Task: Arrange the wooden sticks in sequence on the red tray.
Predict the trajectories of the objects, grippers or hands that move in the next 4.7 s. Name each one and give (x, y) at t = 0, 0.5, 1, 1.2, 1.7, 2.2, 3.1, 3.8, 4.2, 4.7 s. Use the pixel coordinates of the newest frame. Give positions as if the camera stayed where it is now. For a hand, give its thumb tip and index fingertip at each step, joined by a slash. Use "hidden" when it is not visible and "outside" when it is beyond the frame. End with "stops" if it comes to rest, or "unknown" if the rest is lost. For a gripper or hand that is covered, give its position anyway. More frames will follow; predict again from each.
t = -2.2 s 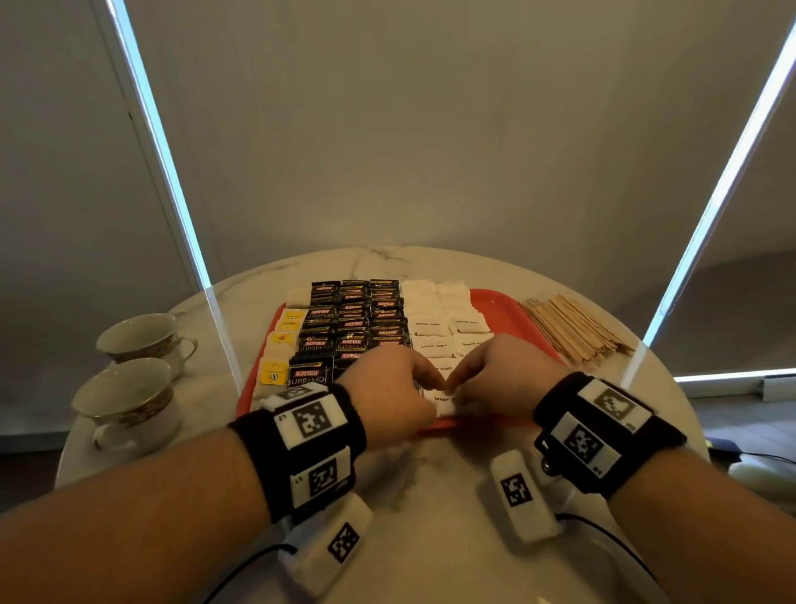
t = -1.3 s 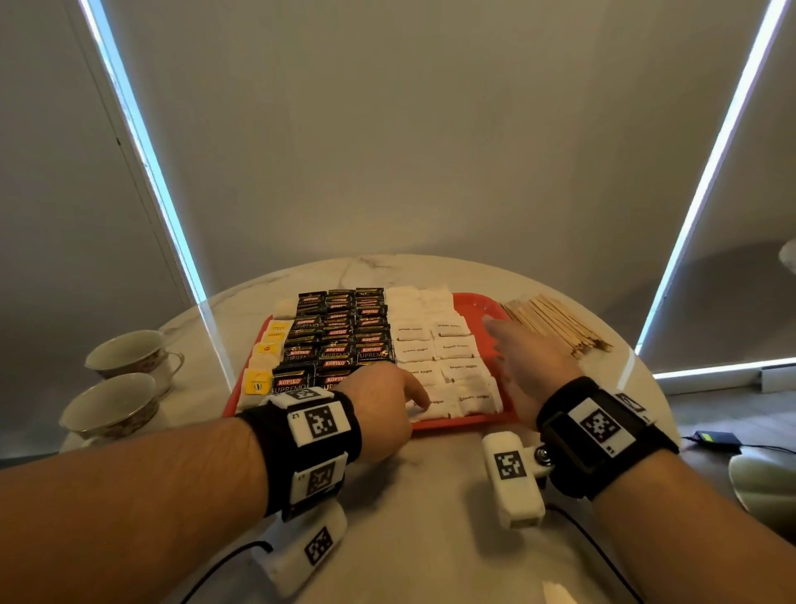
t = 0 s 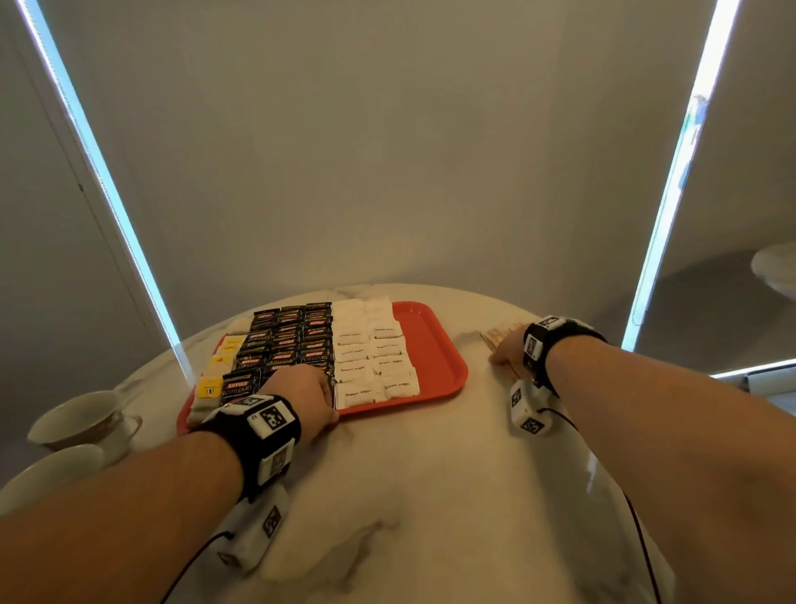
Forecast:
pile of wooden sticks: (502, 341) (491, 395) (408, 493) (334, 558) (354, 565) stops
bundle of wooden sticks: hidden hidden hidden hidden (310, 527) (334, 440) (335, 265) (270, 353) (239, 335) (270, 320)
left hand: (337, 410)/(330, 406) (317, 391)/(322, 392) (314, 401)/(320, 398) (321, 427)/(349, 416) (304, 396)/(318, 418) (289, 372)/(301, 371) (264, 288)/(341, 311) (288, 329)/(312, 310) (204, 292)/(242, 329) (269, 308)/(228, 272)
right hand: (489, 354)/(512, 343) (479, 408)/(492, 359) (408, 543)/(398, 452) outside/(306, 514) (324, 554)/(328, 529) (310, 440)/(317, 447) (290, 245)/(325, 277) (271, 397)/(261, 384) (287, 290)/(274, 332) (297, 311)/(299, 325)

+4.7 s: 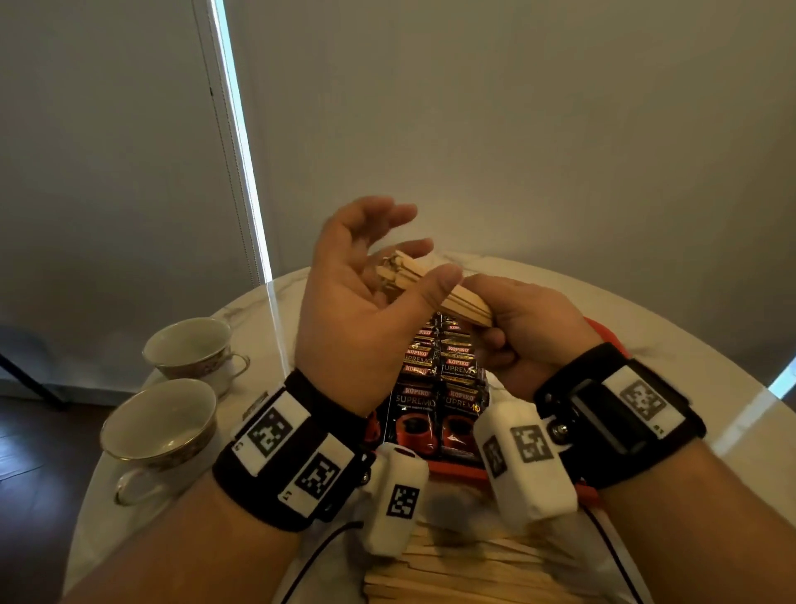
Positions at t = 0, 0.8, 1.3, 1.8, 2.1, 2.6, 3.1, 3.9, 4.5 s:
bundle of wooden sticks: (435, 289) (422, 309) (472, 395) (661, 365) (646, 413) (652, 433) (664, 444) stops
left hand: (451, 275)/(398, 214) (458, 251)/(437, 251) (402, 218)/(437, 224) (617, 290)/(578, 318) (634, 405)/(619, 396) (634, 435)/(630, 423) (612, 432)/(633, 436) (622, 452)/(637, 438) (632, 463)/(649, 448)
right hand: (452, 280)/(456, 299) (427, 300)/(430, 323) (431, 401)/(496, 378) (611, 351)/(631, 353) (611, 397)/(639, 407) (639, 429)/(652, 430) (640, 361)/(608, 357) (636, 370)/(583, 372) (644, 368)/(593, 369)

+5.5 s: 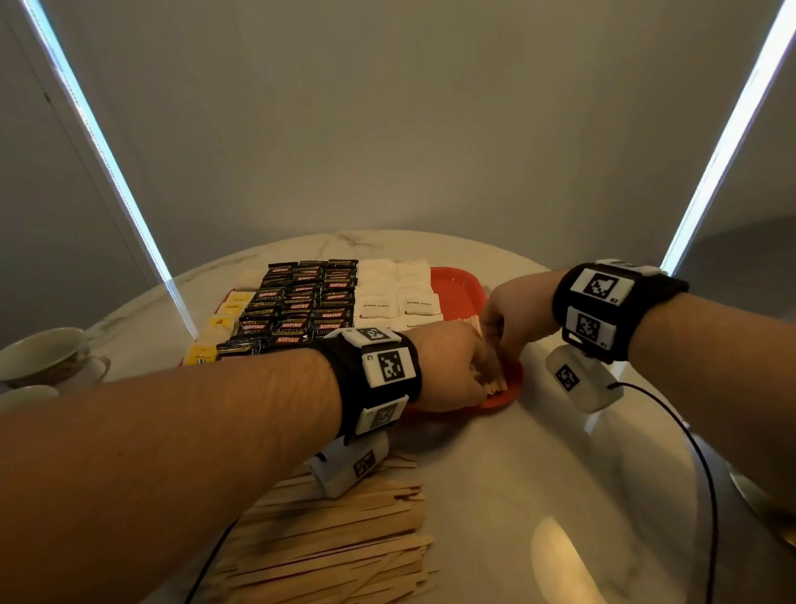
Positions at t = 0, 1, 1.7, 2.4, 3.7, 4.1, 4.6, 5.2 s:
bundle of wooden sticks: (490, 361) (466, 358) stops
bundle of wooden sticks: hidden hidden (258, 520) (302, 397) (281, 246) (316, 202) (286, 238) (236, 275)
left hand: (489, 384)/(501, 372) (401, 375)/(411, 369) outside/(218, 543) (249, 298)/(257, 271) (262, 168)/(250, 126) (224, 180)/(296, 203) (244, 232)/(329, 264) (222, 202)/(252, 241)
right hand: (502, 360)/(499, 351) (412, 320)/(403, 316) (259, 580)/(291, 519) (236, 361)/(247, 377) (231, 240)/(267, 275) (277, 147)/(313, 212) (234, 212)/(270, 246) (212, 305)/(214, 291)

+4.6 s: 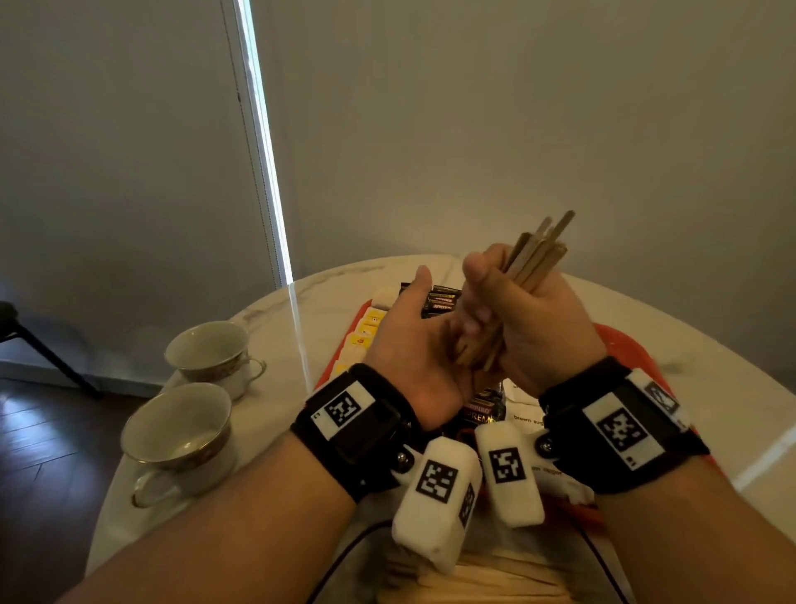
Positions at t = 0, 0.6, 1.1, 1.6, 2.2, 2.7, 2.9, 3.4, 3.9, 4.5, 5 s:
bundle of wooden sticks: (512, 293) (450, 325) (413, 272) (432, 275) (442, 282) (413, 280) (397, 286) (589, 275) (653, 350) (630, 374) (626, 378)
left hand: (431, 265)/(507, 312) (452, 241)/(482, 292) (438, 213)/(439, 242) (463, 229)/(402, 157) (447, 228)/(447, 188) (473, 208)/(477, 221) (412, 177)/(445, 198) (605, 199)/(634, 213) (646, 284)/(609, 308) (605, 344)/(605, 352) (611, 357)/(604, 361)
right hand: (467, 255)/(481, 294) (421, 355)/(412, 333) (458, 254)/(445, 292) (465, 253)/(452, 276) (467, 238)/(463, 280) (450, 246)/(415, 280) (449, 255)/(403, 282) (565, 294)/(634, 290) (629, 346)/(645, 353) (614, 344)/(627, 346) (619, 357)/(628, 358)

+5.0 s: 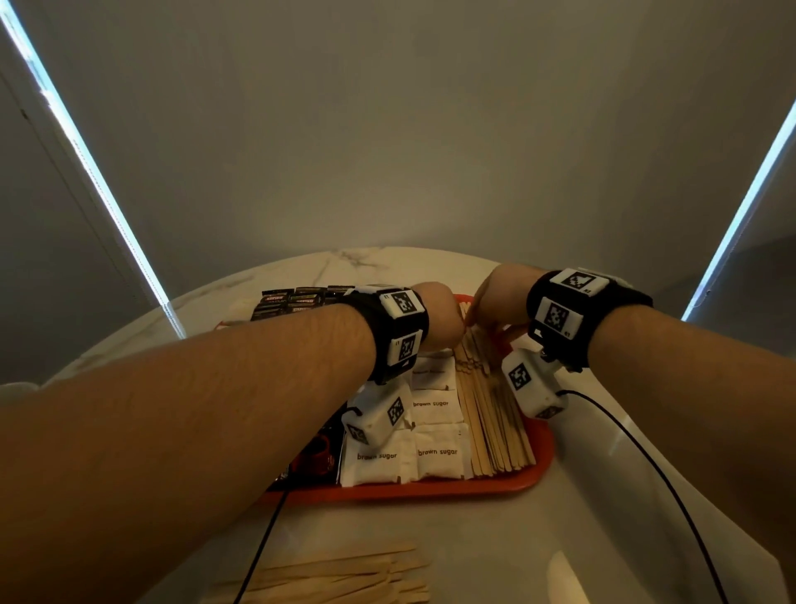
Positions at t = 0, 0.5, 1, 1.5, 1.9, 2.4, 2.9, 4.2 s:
bundle of wooden sticks: hidden hidden hidden hidden hidden outside (272, 518) (289, 266)
left hand: (455, 326)/(452, 331) (465, 337)/(462, 330) (465, 373)/(461, 362) (464, 369)/(456, 356) (382, 367)/(400, 384) outside (186, 533)/(182, 439) (207, 270)/(319, 283)
right hand: (467, 324)/(478, 322) (484, 324)/(479, 319) (485, 378)/(466, 331) (463, 355)/(460, 332) (408, 408)/(407, 391) outside/(262, 601) (238, 532)/(253, 539) (216, 247)/(271, 280)

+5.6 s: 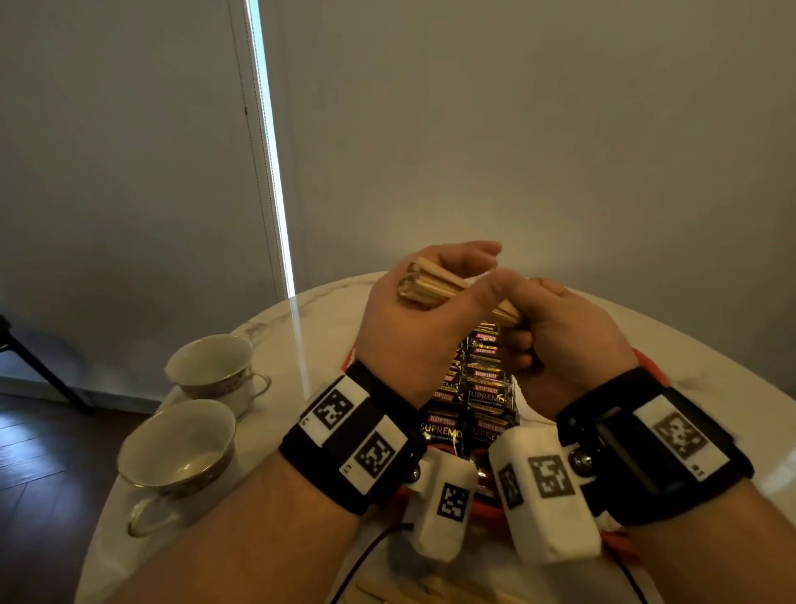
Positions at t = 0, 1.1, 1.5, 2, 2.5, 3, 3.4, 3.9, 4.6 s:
bundle of wooden sticks: (460, 294) (462, 295) (446, 327) (624, 406) (698, 445) (695, 486) (700, 487) stops
left hand: (499, 278)/(484, 266) (485, 256)/(461, 191) (434, 208)/(471, 229) (594, 287)/(634, 264) (699, 378)/(659, 386) (672, 468)/(653, 441) (695, 509)/(664, 447) (718, 552)/(665, 440) (717, 524)/(674, 465)
right hand: (493, 277)/(505, 297) (484, 264)/(485, 293) (479, 297)/(445, 332) (587, 393)/(630, 380) (680, 417)/(697, 431) (653, 435)/(682, 440) (704, 450)/(720, 450) (719, 490)/(707, 461) (721, 471)/(698, 436)

